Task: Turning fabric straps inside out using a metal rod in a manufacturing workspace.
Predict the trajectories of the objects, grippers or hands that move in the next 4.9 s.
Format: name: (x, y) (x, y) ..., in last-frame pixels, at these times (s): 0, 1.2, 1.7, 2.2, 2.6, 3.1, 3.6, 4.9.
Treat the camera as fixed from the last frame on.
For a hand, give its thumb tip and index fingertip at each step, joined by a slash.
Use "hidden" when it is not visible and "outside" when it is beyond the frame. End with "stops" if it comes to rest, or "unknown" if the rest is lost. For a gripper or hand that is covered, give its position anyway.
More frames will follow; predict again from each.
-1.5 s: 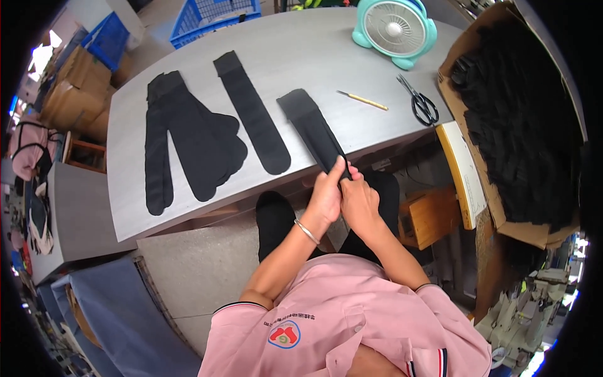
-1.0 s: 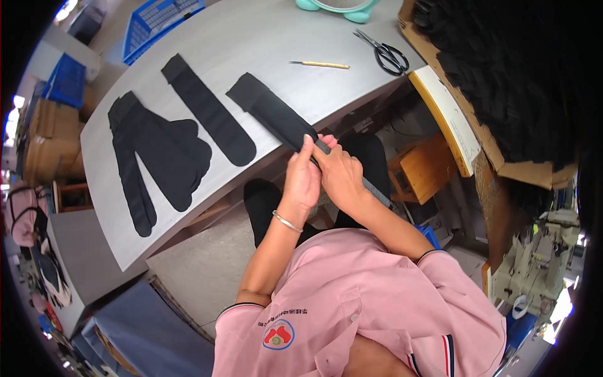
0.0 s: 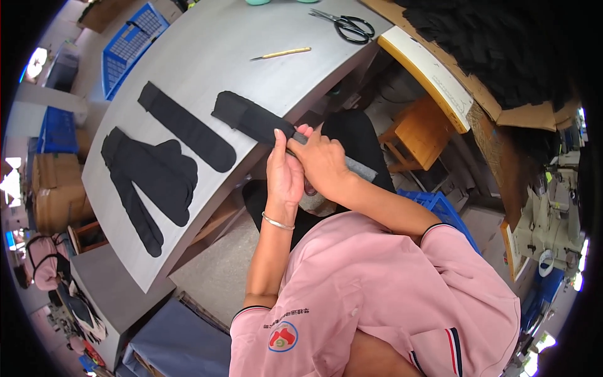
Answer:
black fabric strap sleeve: (254, 120) (244, 125) (256, 113) (259, 118) (256, 122) (256, 120) (263, 124) (263, 130)
grey foam strip: (353, 167) (346, 173) (313, 171) (296, 156) (310, 177) (309, 182) (309, 186) (307, 195)
left hand: (272, 130)/(296, 127) (273, 136)/(288, 133) (275, 122)/(286, 129) (278, 128)/(288, 128) (284, 136)/(291, 135) (282, 138)/(291, 135) (268, 154)/(301, 147) (254, 162)/(298, 149)
right hand: (304, 155)/(296, 142) (301, 164)/(297, 153) (284, 160)/(288, 149) (305, 171)/(304, 158) (244, 83)/(248, 83) (224, 95)/(240, 99) (227, 91)/(245, 93) (224, 89)/(239, 88)

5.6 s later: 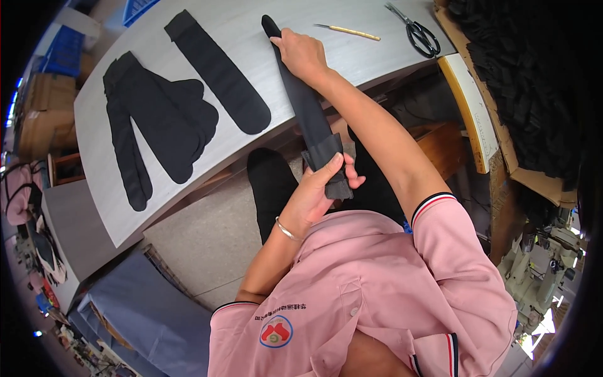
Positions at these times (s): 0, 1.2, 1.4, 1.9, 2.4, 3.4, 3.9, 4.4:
black fabric strap sleeve: (305, 106) (298, 92) (285, 92) (299, 93) (292, 85) (299, 100) (299, 103) (295, 105)
left hand: (334, 153)/(348, 158) (341, 132)/(347, 132) (338, 128)/(339, 123) (355, 133)/(352, 130) (342, 126)/(346, 125) (318, 165)/(332, 164) (313, 188)/(326, 188) (323, 181)/(325, 172)
right hand: (270, 40)/(285, 45) (282, 31)/(289, 24) (355, 106)/(355, 101) (355, 161)/(355, 164) (360, 103)/(355, 98) (274, 56)/(291, 57) stops

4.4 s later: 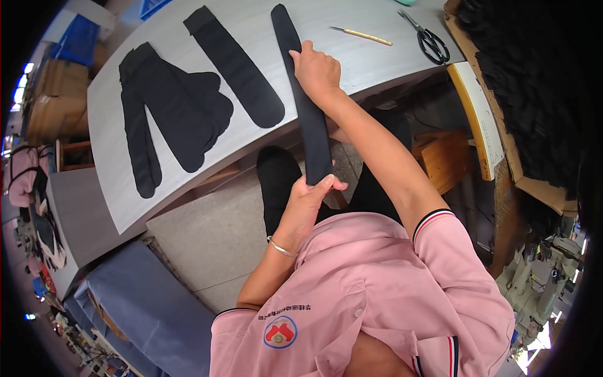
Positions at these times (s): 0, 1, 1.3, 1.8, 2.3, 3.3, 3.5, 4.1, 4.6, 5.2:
black fabric strap sleeve: (307, 104) (313, 92) (314, 92) (285, 94) (304, 110) (337, 162) (337, 166) (339, 161) (344, 166) (349, 172)
wooden-handled awl: (363, 36) (363, 36) (363, 36) (363, 36) (360, 41) (360, 147) (358, 147) (357, 141) (373, 134) (370, 145)
left hand: (332, 177)/(334, 169) (346, 166)/(355, 176) (347, 165)/(352, 170) (282, 81)/(272, 67) (281, 85)/(284, 73) (320, 145)/(321, 126) (322, 148)/(323, 129) (333, 151)/(327, 132) (335, 147)/(331, 133) (337, 152)/(332, 143)
right hand: (291, 54)/(307, 57) (274, 43)/(283, 20) (275, 40)/(286, 16) (285, 97)/(288, 78) (347, 36)/(348, 26) (364, 148)/(349, 132) (363, 150)/(348, 135) (356, 148)/(352, 134) (351, 143)/(353, 137) (353, 150)/(354, 148)

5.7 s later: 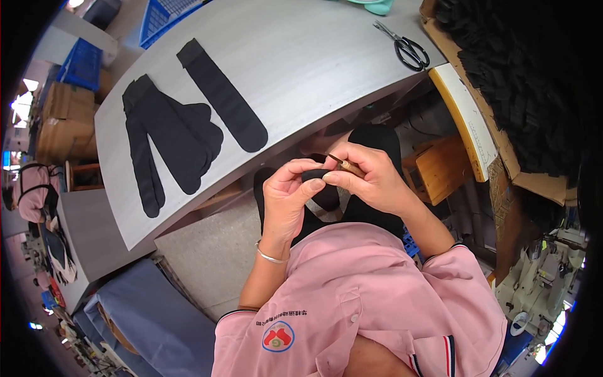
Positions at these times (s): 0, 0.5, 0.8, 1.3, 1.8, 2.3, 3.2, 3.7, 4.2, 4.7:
black fabric strap sleeve: (322, 188) (317, 180) (319, 181) (330, 174) (306, 175) (306, 175) (314, 169) (320, 173) (328, 148) (311, 122)
wooden-handled awl: (351, 168) (334, 178) (345, 169) (361, 157) (342, 156) (357, 174) (333, 152) (337, 146) (336, 132) (348, 154)
left hand: (319, 183)/(315, 168) (318, 181)/(319, 167) (320, 184)/(319, 174) (319, 170)/(319, 145) (303, 167)/(300, 146) (308, 176)/(306, 163) (311, 161)/(308, 148) (310, 138)/(308, 128) (324, 106)/(308, 81) (302, 65)/(285, 45)
right hand: (330, 178)/(330, 167) (345, 182)/(333, 168) (343, 179)/(334, 173) (339, 157)/(342, 149) (340, 167)/(330, 149) (339, 180)/(326, 163) (331, 160)/(331, 142) (316, 149)/(327, 152) (319, 138)/(330, 147) (330, 163)/(331, 170)

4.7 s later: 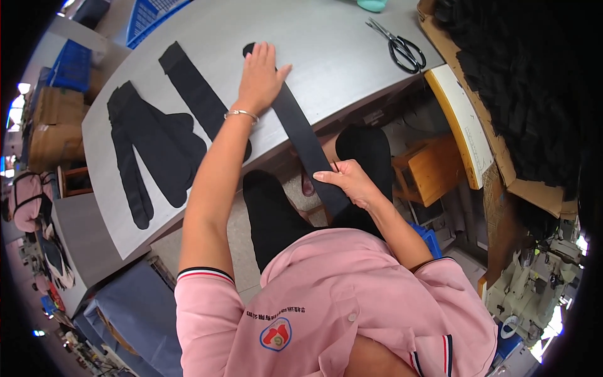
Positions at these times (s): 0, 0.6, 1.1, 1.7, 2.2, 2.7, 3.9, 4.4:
black fabric strap sleeve: (298, 130) (293, 115) (291, 116) (294, 117) (294, 119) (286, 121) (293, 125) (293, 128)
wooden-handled awl: (335, 168) (338, 163) (338, 169) (360, 173) (346, 168) hidden (364, 197) (375, 192)
left hand: (288, 68)/(270, 46) (310, 87)/(286, 60) (306, 82)/(285, 58) (306, 81)/(284, 59) (302, 84)/(276, 61) (321, 151)/(319, 144) (340, 162)/(344, 159) (313, 131)/(323, 126)
right hand: (317, 175)/(318, 180) (318, 166)/(320, 173) (313, 162)/(317, 169) (342, 169)/(339, 176) (323, 167)/(324, 172) (340, 171)/(340, 175) (352, 178)/(346, 177) (359, 174)/(355, 170)

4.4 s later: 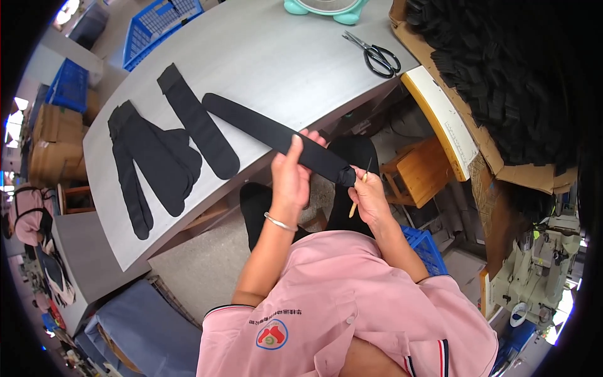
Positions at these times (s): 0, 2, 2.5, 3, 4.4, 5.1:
black fabric strap sleeve: (280, 137) (416, 278) hidden hidden hidden hidden
wooden-handled awl: (360, 190) hidden (354, 115) (320, 71) stops
grey foam strip: hidden hidden hidden hidden (316, 83) (283, 145)
left hand: (297, 136)/(306, 133) (236, 137)/(237, 130) (247, 147)/(240, 130) (239, 142)/(237, 125) (283, 152)/(278, 136) (305, 152)/(304, 140)
right hand: (344, 176)/(340, 173) (397, 282)/(404, 284) (330, 109)/(330, 102) (352, 75)/(352, 65) (334, 191)/(336, 193) (351, 147)/(351, 135)

